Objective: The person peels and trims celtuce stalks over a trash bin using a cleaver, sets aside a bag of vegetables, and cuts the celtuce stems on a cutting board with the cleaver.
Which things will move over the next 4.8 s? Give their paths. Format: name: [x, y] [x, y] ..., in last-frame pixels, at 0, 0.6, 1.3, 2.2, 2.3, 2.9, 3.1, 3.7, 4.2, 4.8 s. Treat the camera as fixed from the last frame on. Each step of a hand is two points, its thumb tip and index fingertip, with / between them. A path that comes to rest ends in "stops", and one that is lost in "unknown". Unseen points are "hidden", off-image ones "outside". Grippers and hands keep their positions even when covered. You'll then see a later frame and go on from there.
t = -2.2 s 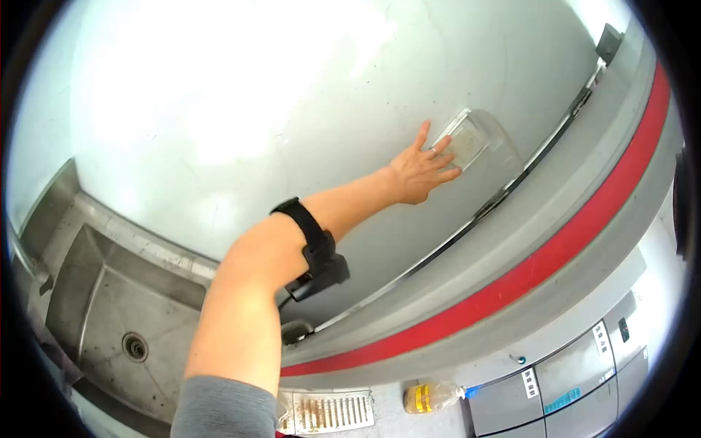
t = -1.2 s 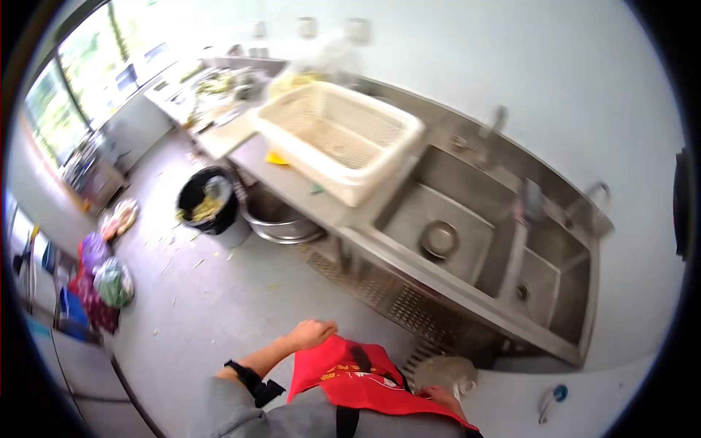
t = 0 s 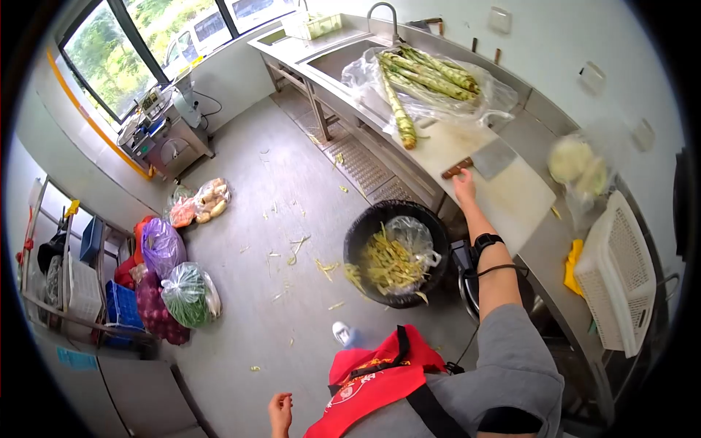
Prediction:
cleaver with wooden handle: [484, 161] [479, 155] [475, 143] [475, 143] [476, 143] [449, 191] [394, 223] [364, 213] [374, 228] [368, 220]
long green celtuce stalk: [395, 105] [395, 105] [395, 105] [393, 98] [389, 106] [361, 169] [360, 184] [363, 187] [349, 128] [345, 168]
left hand: [287, 397]/[289, 395] [253, 206]/[255, 206] [380, 108]/[384, 108] [362, 113]/[373, 113] [351, 116]/[361, 117] [328, 154]/[334, 154] [332, 170]/[337, 170] [337, 171]/[341, 170] [351, 138]/[359, 137] [350, 165]/[354, 173]
right hand: [453, 176]/[460, 170] [446, 162]/[461, 150] [385, 229]/[380, 234] [442, 164]/[453, 162] [444, 161]/[460, 156] [402, 213]/[420, 216] [358, 242]/[367, 246] [339, 234]/[349, 235] [343, 246]/[351, 248] [340, 238]/[349, 239]

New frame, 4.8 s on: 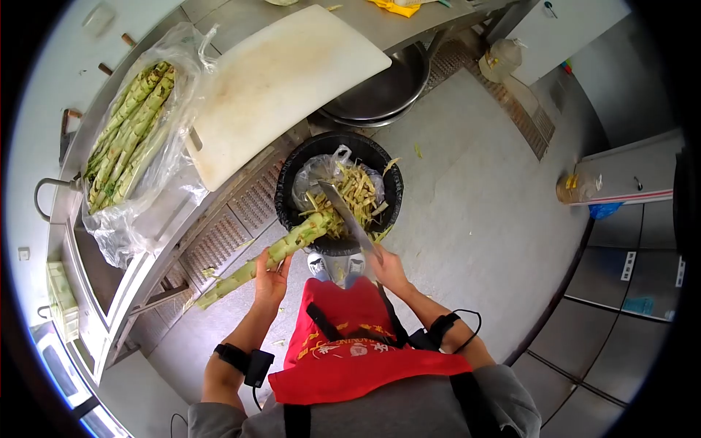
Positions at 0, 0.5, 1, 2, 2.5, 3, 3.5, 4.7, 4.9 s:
cleaver with wooden handle: [348, 220] [374, 194] [378, 191] [328, 223] [326, 226] [312, 240] [315, 238] [327, 225] [338, 207]
long green celtuce stalk: [266, 260] [292, 248] [295, 242] [307, 271] [308, 280] [301, 281] [294, 285] [300, 291] [298, 290]
left hand: [263, 252]/[270, 247] [302, 257]/[296, 233] [309, 282]/[313, 261] [322, 261]/[318, 251] [320, 265]/[318, 254] [309, 266]/[310, 257] [303, 284]/[298, 261] [305, 275]/[310, 271] [303, 285]/[303, 270]
right hand: [371, 254]/[369, 243] [379, 215]/[371, 221] [374, 205]/[373, 207] [356, 251]/[356, 223] [365, 240]/[358, 217] [351, 252]/[345, 229] [355, 251]/[346, 229] [357, 244]/[352, 220] [364, 242]/[359, 230]

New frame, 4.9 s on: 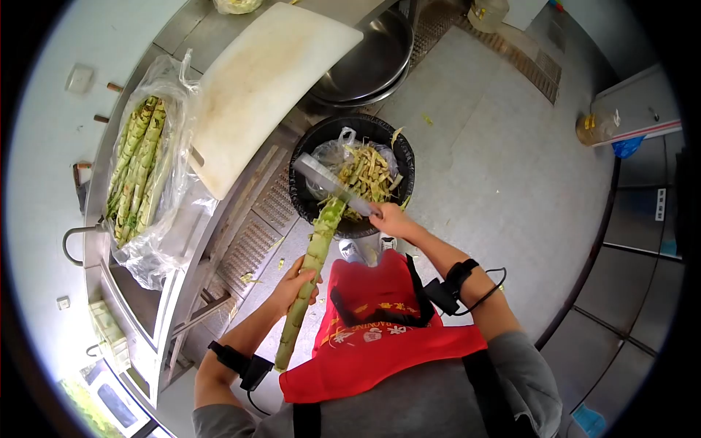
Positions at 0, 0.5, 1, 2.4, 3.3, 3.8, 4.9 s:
cleaver with wooden handle: [338, 188] [330, 215] [307, 224] [330, 196] [316, 217] [319, 190] [327, 182]
left hand: [313, 271]/[315, 257] [316, 274]/[308, 251] [297, 248]/[314, 252] [307, 264]/[314, 260] [301, 256]/[313, 261] [297, 256]/[307, 251] [302, 266]/[309, 255]
right hand: [372, 218]/[366, 207] [368, 223]/[358, 204] [348, 236]/[332, 213] [363, 216]/[352, 197] [355, 227]/[336, 209] [357, 218]/[346, 195] [368, 208]/[358, 188]

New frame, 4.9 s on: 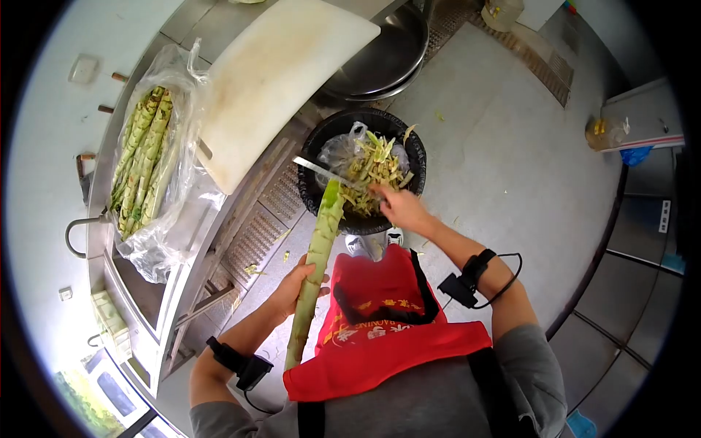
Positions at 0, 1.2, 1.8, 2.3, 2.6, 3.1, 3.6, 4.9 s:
cleaver with wooden handle: [341, 181] [359, 175] [325, 222] [311, 239] [345, 185] [324, 209] [365, 174] [210, 146]
long green celtuce stalk: [314, 270] [313, 275] [310, 273] [308, 274] [307, 273] [304, 265] [307, 244] [127, 272]
left hand: [314, 267]/[321, 255] [312, 267]/[321, 258] [310, 250]/[324, 252] [307, 255]/[322, 260] [303, 268]/[312, 259] [309, 284]/[300, 252] [301, 281]/[287, 251] [143, 289]/[134, 284]
right hand: [382, 209]/[372, 188] [391, 206]/[381, 185] [372, 228]/[353, 209] [364, 234]/[343, 215] [381, 210]/[373, 189] [373, 227]/[359, 200] [403, 213]/[395, 196] [230, 185]/[231, 168]

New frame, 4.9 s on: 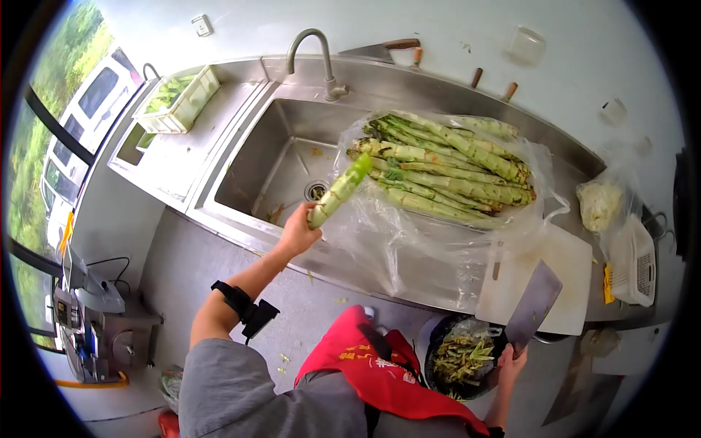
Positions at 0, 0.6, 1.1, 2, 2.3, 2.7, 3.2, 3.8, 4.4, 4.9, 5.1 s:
cleaver with wooden handle: [530, 312] [522, 275] [505, 282] [488, 317] [495, 339] [517, 320] [526, 300] [533, 312] [499, 299] [481, 327] [476, 342]
long green celtuce stalk: [334, 197] [246, 161] [202, 154] [194, 174] [194, 174] [194, 174] [194, 174] [194, 174] [198, 164] [259, 183] [260, 196]
tapered green celtuce stalk: hidden hidden hidden [449, 180] [468, 190] [405, 184] [399, 181] [393, 181] stops
left hand: [318, 229]/[314, 207] [237, 180]/[236, 165] [193, 176]/[192, 165] [421, 177]/[425, 164] [423, 192]/[421, 183] [386, 207]/[389, 181] [399, 191]/[401, 168] [211, 172]/[201, 160] [190, 187]/[185, 187] [242, 192]/[238, 187] [243, 198]/[242, 193]
right hand: [510, 345]/[517, 335] [499, 312]/[517, 308] [478, 315]/[499, 313] [462, 349]/[484, 340] [471, 371]/[490, 363] [496, 348]/[508, 342] [504, 332]/[519, 329] [504, 339]/[519, 341] [467, 321]/[483, 325] [444, 347]/[465, 352] [438, 360]/[457, 363]

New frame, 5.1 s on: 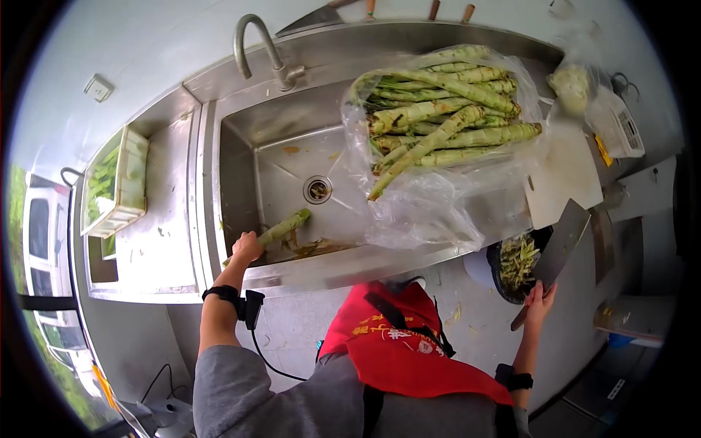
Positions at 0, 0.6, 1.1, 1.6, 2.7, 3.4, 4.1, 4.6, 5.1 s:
cleaver with wooden handle: [558, 251] [556, 235] [576, 229] [590, 266] [572, 290] [570, 276] [564, 275] stops
tapered green celtuce stalk: [425, 146] [439, 140] [494, 162] [548, 253] [575, 254] [555, 299] stops
left hand: [259, 247]/[253, 241] [431, 152]/[425, 133] [508, 179]/[505, 163] [563, 265]/[560, 255] [585, 268]/[584, 259] [574, 297]/[565, 285] [571, 295]/[564, 290] [572, 295]/[564, 290] [572, 306]/[569, 290]
right hand: [540, 281]/[551, 275] [546, 265]/[554, 253] [570, 261]/[575, 252] [581, 296]/[587, 286] [567, 314]/[568, 307] [566, 298]/[576, 284] [560, 299]/[568, 287] [558, 300]/[566, 288] [559, 304]/[565, 291]

